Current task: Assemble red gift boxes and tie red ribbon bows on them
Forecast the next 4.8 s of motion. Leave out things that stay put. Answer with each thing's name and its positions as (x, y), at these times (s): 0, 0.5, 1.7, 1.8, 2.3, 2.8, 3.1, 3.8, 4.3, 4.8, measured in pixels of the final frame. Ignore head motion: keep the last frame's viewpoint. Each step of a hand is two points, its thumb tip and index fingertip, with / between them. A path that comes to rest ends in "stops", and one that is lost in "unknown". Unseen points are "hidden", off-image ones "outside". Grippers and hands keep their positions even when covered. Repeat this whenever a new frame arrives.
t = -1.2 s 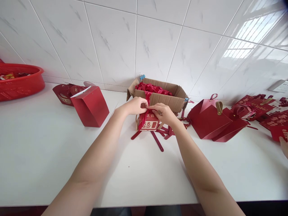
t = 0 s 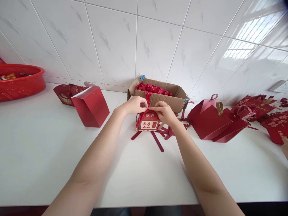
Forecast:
red satin ribbon: (143, 113) (145, 112) (151, 113) (151, 113) (147, 112) (145, 112) (148, 110) (148, 109) (145, 108) (149, 110)
left hand: (146, 110)/(147, 110) (145, 109)/(145, 110) (145, 110)/(148, 110) (145, 110)/(147, 110) (146, 109)/(147, 109) (148, 108)/(147, 110) (148, 110)/(147, 111) (144, 107)/(143, 107) (128, 105)/(128, 103) (146, 114)/(145, 112)
right hand: (157, 110)/(147, 110) (156, 109)/(148, 109) (153, 113)/(149, 114) (154, 114)/(149, 115) (154, 111)/(148, 109) (152, 110)/(148, 110) (150, 112)/(147, 111) (153, 108)/(152, 107) (155, 107)/(154, 101) (154, 108)/(154, 103)

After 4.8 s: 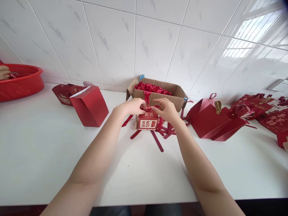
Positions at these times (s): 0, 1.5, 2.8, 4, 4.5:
red satin ribbon: (148, 110) (151, 112) (153, 112) (151, 109) (150, 110)
left hand: (145, 114)/(144, 112) (145, 113)/(144, 114) (150, 107)/(151, 109) (147, 108)/(150, 105) (153, 104)/(152, 106)
right hand: (153, 107)/(153, 102) (160, 110)/(162, 111) (154, 112)/(157, 112) (151, 108)/(152, 110) (149, 109)/(147, 111)

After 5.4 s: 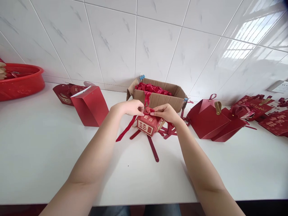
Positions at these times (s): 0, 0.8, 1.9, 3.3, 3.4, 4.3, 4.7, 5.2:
left hand: (143, 116)/(140, 115) (146, 111)/(147, 112) (150, 103)/(156, 96) (151, 104)/(148, 103) (150, 105)/(149, 103) (149, 112)/(150, 104) (150, 112)/(152, 105) (152, 106)/(154, 103)
right hand: (150, 114)/(148, 114) (149, 111)/(149, 111) (149, 109)/(149, 112) (148, 109)/(153, 105) (148, 109)/(152, 106) (148, 110)/(150, 114) (149, 112)/(148, 116) (151, 107)/(150, 108)

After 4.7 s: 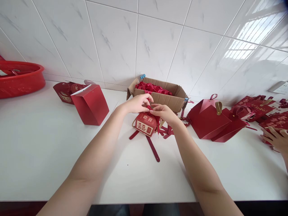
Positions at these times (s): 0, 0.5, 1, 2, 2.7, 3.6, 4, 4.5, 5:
small red gift box with printed characters: (147, 123) (148, 120) (148, 120) (148, 119) (152, 124) stops
red satin ribbon: (151, 110) (154, 110) (150, 110) (150, 109) (152, 114) (152, 116) (152, 115) (153, 117) (155, 116)
left hand: (150, 112)/(152, 104) (152, 105)/(155, 102) (146, 108)/(148, 108) (147, 109)/(148, 110) (149, 112)/(149, 113) (148, 112)/(149, 111) (148, 113)/(151, 110) (158, 113)/(154, 112) (157, 113)/(154, 114)
right hand: (149, 111)/(148, 115) (151, 106)/(150, 107) (150, 105)/(146, 110) (155, 111)/(155, 109) (154, 111)/(157, 111) (158, 116)/(155, 115) (160, 113)/(158, 114) (158, 109)/(157, 111) (162, 119)/(163, 117)

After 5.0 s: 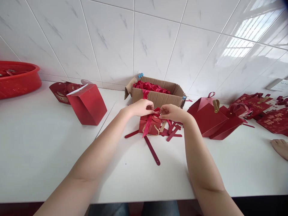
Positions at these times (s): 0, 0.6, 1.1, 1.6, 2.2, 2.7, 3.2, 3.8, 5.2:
small red gift box with printed characters: (150, 123) (150, 123) (151, 123) (151, 124) (154, 123) (165, 129) (166, 128) (167, 128) (164, 128)
red satin ribbon: (153, 115) (152, 116) (151, 115) (150, 116) (153, 115) (167, 121) (167, 121) (167, 119) (166, 117)
left hand: (155, 112)/(152, 113) (155, 113)/(152, 114) (151, 111)/(144, 112) (148, 113)/(143, 112) (153, 109)/(148, 110) (168, 113)/(163, 112) (165, 117)/(163, 115) (163, 118)/(161, 115) (168, 117)/(162, 118)
right hand: (160, 118)/(161, 116) (157, 121)/(167, 123) (157, 112)/(151, 111) (158, 114)/(152, 115) (160, 115)/(153, 113) unknown

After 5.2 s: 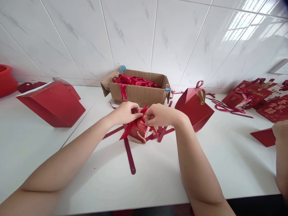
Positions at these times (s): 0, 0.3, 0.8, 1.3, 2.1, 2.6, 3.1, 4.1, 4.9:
left hand: (144, 115)/(138, 117) (142, 116)/(138, 118) (140, 107)/(137, 113) (135, 116)/(135, 115) (138, 111)/(128, 115) (138, 113)/(130, 115) (141, 107)/(137, 113) (139, 108)/(128, 113) (140, 106)/(138, 113)
right hand: (150, 125)/(154, 125) (149, 127)/(152, 127) (144, 119)/(153, 124) (142, 114)/(138, 114) (145, 116)/(137, 118) (146, 119)/(139, 121) (147, 118)/(135, 117) (151, 118)/(141, 106) (142, 114)/(144, 115)

